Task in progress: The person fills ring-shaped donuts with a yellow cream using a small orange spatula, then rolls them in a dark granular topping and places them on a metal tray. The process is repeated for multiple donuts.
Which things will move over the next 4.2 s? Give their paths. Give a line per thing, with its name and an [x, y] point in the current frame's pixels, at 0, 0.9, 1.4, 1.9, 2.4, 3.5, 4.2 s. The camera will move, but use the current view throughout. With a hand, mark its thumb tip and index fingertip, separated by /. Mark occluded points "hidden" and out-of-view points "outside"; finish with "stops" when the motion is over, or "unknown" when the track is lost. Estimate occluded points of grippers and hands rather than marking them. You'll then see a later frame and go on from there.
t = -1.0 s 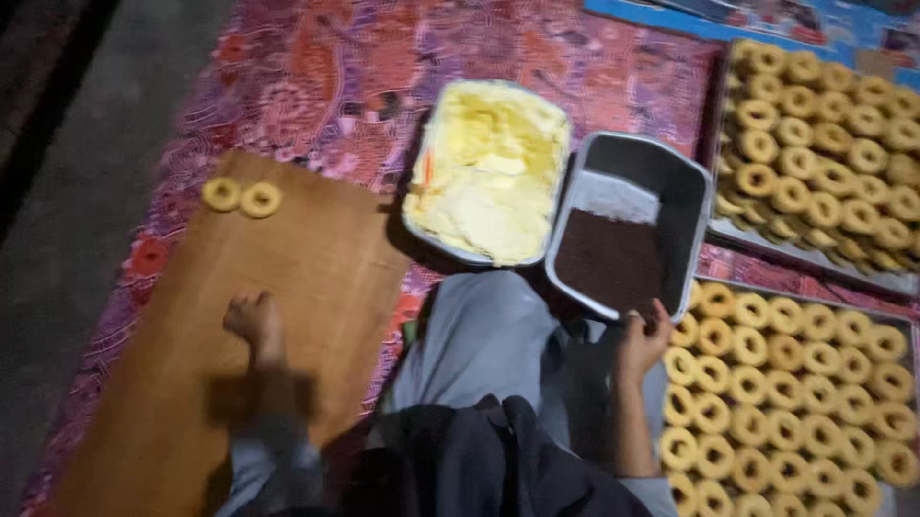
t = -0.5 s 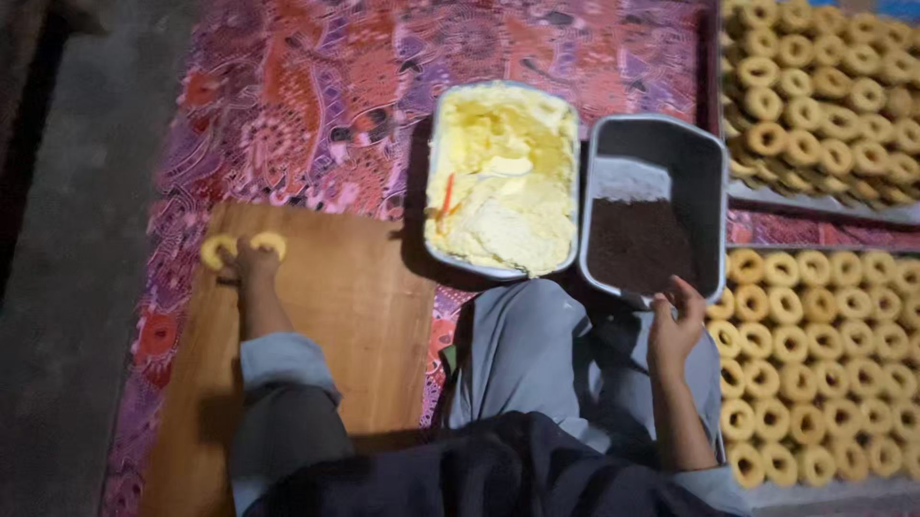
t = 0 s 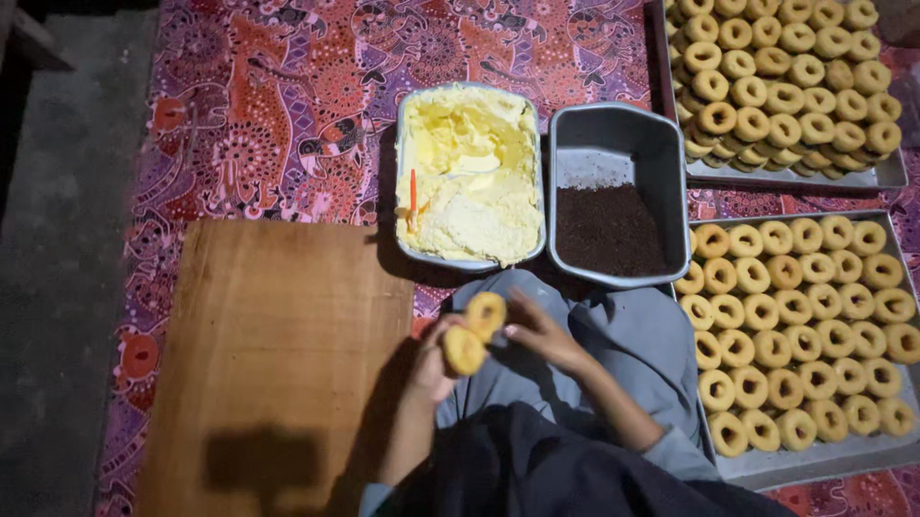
golden ring donut: [461, 349] [436, 283] [436, 285] [446, 277] [512, 276] [626, 237] [911, 380]
golden ring donut: [486, 312] [457, 245] [451, 274] [485, 269] [539, 276] [673, 208] outside
left hand: [446, 326]/[460, 325] [404, 281]/[432, 265] [417, 285]/[437, 268] [422, 288]/[436, 268] [493, 281]/[505, 266] [607, 222]/[622, 213] [519, 257]/[529, 257]
right hand: [516, 327]/[512, 299] [464, 264]/[461, 248] [462, 281]/[458, 267] [500, 294]/[486, 281] [557, 293]/[551, 276] [672, 227]/[690, 201] outside

